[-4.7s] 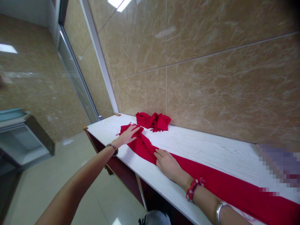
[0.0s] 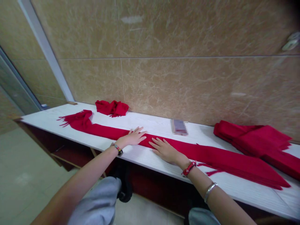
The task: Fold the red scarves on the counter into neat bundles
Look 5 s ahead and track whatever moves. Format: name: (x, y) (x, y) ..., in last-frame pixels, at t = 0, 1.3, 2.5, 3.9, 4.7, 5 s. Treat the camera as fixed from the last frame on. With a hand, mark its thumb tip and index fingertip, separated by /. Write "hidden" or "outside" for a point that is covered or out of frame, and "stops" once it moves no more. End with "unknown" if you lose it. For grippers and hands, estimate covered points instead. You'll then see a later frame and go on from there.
long red fringed scarf: (166, 144) (160, 144) (158, 142) (156, 141) (150, 141) (150, 142)
left hand: (145, 138)/(147, 134) (158, 144)/(160, 137) (161, 143)/(159, 135) (173, 147)/(171, 139) (117, 138)/(116, 132) (124, 137)/(125, 132)
right hand: (152, 151)/(149, 143) (165, 146)/(164, 138) (225, 158)/(216, 154) (214, 150)/(209, 143) (147, 145)/(146, 137) (152, 147)/(151, 143)

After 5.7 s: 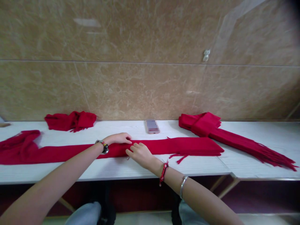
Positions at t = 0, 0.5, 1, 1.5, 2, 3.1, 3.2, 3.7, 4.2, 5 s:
long red fringed scarf: (131, 149) (134, 142) (174, 117) (154, 144) (159, 144) (155, 143) (155, 144) (151, 145) (139, 145) (139, 146)
left hand: (132, 143)/(129, 145) (134, 139)/(134, 139) (183, 108)/(182, 107) (213, 133)/(209, 128) (183, 146)/(184, 137) (198, 148)/(201, 140) (197, 150)/(202, 143) (192, 146)/(196, 141) (166, 152)/(167, 142) (131, 144)/(136, 146)
right hand: (129, 154)/(130, 154) (134, 148)/(133, 149) (193, 118)/(185, 117) (223, 141)/(213, 136) (226, 139)/(214, 133) (226, 146)/(214, 143) (226, 147)/(215, 143) (198, 141)/(194, 137) (200, 141)/(200, 142) (174, 148)/(167, 147)

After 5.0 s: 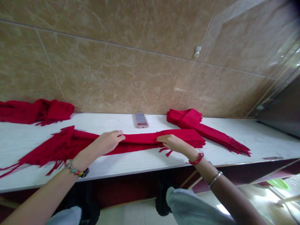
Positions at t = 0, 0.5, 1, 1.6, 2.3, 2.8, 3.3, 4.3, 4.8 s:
long red fringed scarf: (127, 142) (129, 144) (131, 144) (132, 145) (127, 147) (126, 147) (127, 148) (129, 146) (132, 145)
left hand: (117, 139)/(123, 141) (112, 149)/(121, 149) (105, 149)/(112, 149) (52, 145)/(56, 130) (10, 157)/(26, 141) outside outside (99, 155)/(105, 145) (115, 152)/(117, 142)
right hand: (162, 143)/(155, 142) (163, 147)/(158, 146) (135, 152)/(129, 149) (122, 151)/(113, 149) (107, 151)/(98, 151) (106, 155)/(97, 154) (106, 159)/(98, 157) (115, 163)/(111, 148) (139, 155)/(134, 142)

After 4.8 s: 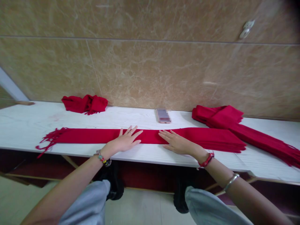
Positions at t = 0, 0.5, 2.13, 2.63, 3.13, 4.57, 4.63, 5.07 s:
long red fringed scarf: (156, 137) (156, 136) (149, 138) (136, 137) (137, 140) stops
left hand: (141, 141)/(142, 132) (157, 144)/(159, 135) (81, 136)/(86, 132) (55, 142)/(64, 137) (36, 134)/(46, 130) (36, 137)/(44, 138) (29, 134)/(38, 134) (44, 136)/(50, 136)
right hand: (162, 146)/(157, 135) (172, 150)/(168, 135) (135, 147)/(134, 137) (78, 150)/(74, 141) (75, 152)/(72, 148) stops

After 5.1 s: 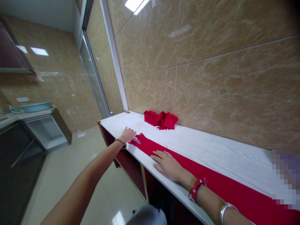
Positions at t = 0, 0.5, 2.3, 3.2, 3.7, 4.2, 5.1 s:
long red fringed scarf: (223, 186) (222, 185) (249, 198) (268, 212) (280, 214) (277, 207) (291, 215)
right hand: (154, 165)/(150, 157) (154, 165)/(150, 157) (153, 165)/(150, 157) (165, 164)/(164, 153) (253, 209)/(238, 184) unknown

